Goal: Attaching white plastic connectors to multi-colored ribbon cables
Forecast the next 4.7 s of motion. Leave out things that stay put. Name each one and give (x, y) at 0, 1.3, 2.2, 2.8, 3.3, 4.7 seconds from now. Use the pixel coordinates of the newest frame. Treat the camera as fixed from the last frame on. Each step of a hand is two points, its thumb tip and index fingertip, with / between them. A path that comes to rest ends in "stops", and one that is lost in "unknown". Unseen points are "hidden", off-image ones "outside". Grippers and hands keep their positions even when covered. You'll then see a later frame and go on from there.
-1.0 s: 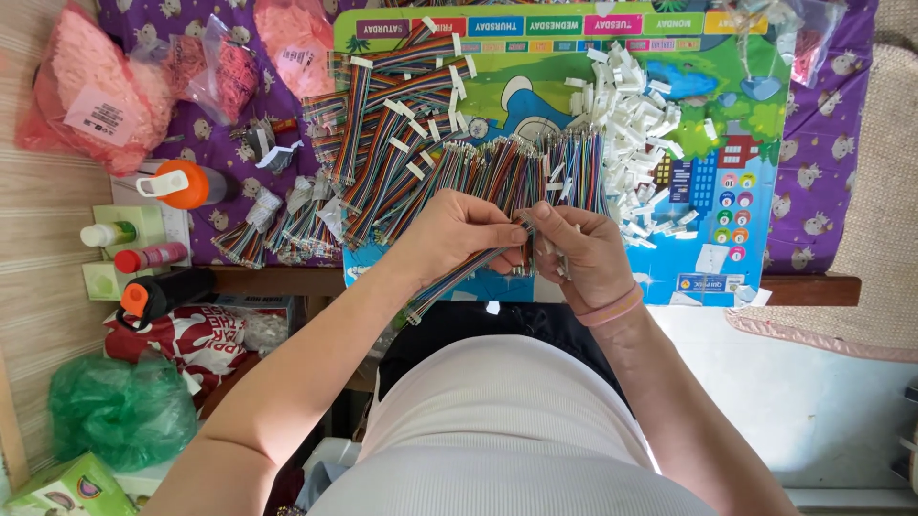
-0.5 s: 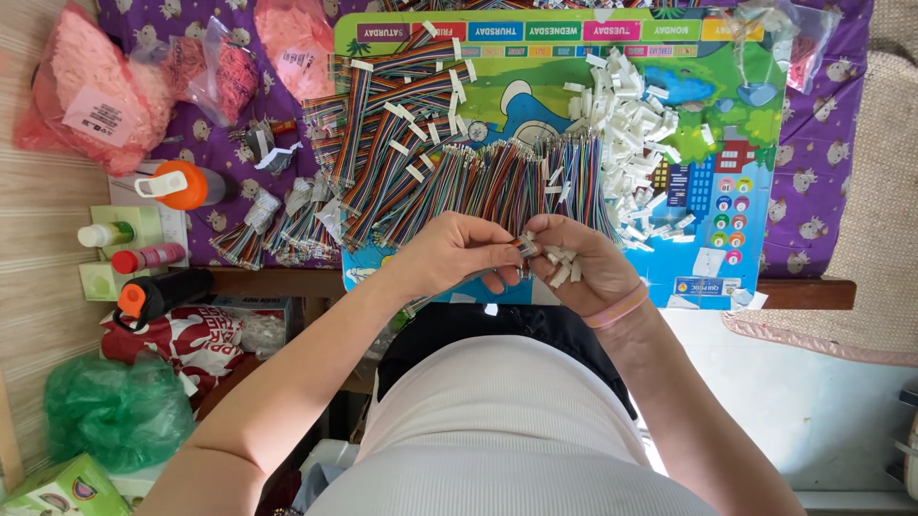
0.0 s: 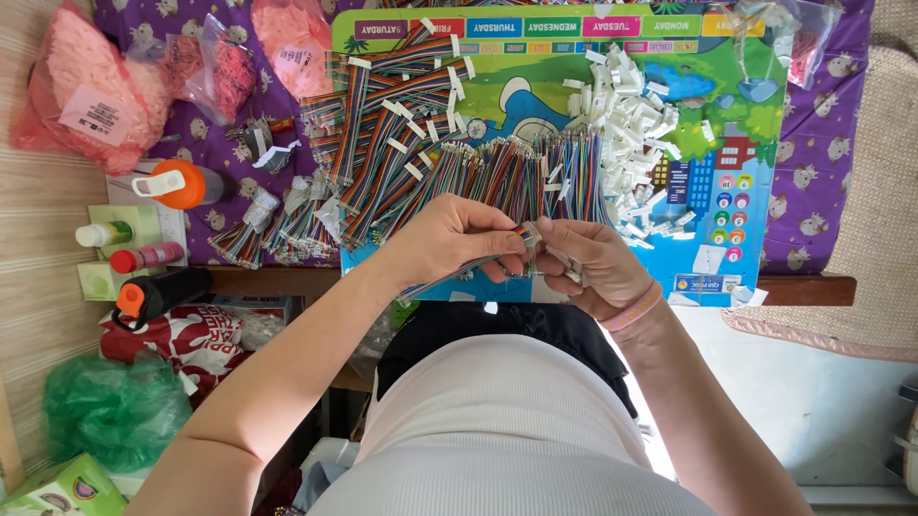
white plastic connector: (531, 236) (530, 250) stops
left hand: (524, 243)/(527, 253) (512, 260)/(513, 267) (507, 264)/(509, 272) (505, 267)/(508, 275) (505, 267)/(509, 276) (513, 263)/(521, 277)
right hand: (541, 234)/(527, 235) (540, 256)/(529, 239) (535, 260)/(526, 243) (532, 262)/(524, 248) (533, 265)/(528, 250) (525, 255)/(526, 245)

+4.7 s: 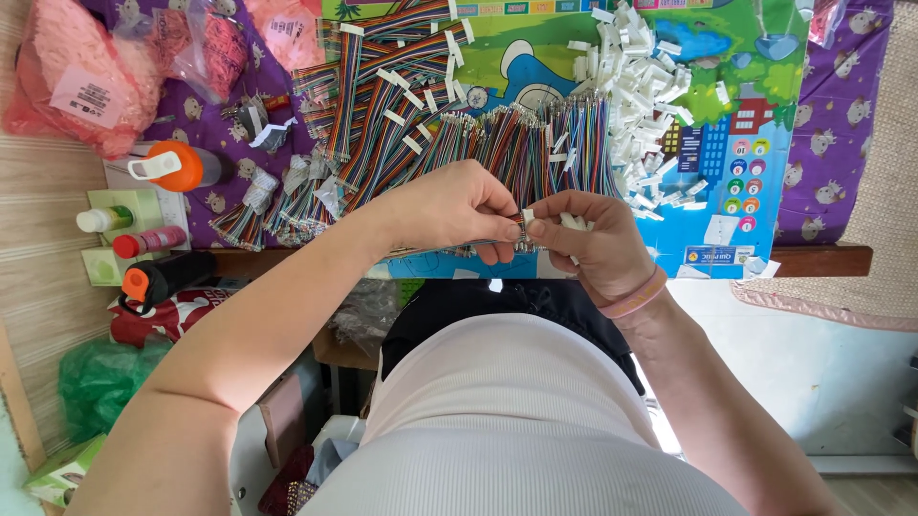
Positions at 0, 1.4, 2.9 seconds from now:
multi-colored ribbon cable: (448, 247) (355, 117) (355, 117)
white plastic connector: (528, 225) (362, 63) (362, 63)
left hand: (516, 235)/(524, 250) (491, 181)/(477, 192) (522, 165)/(533, 167)
right hand: (528, 227)/(529, 217) (558, 188)/(545, 185) (514, 249)/(521, 257)

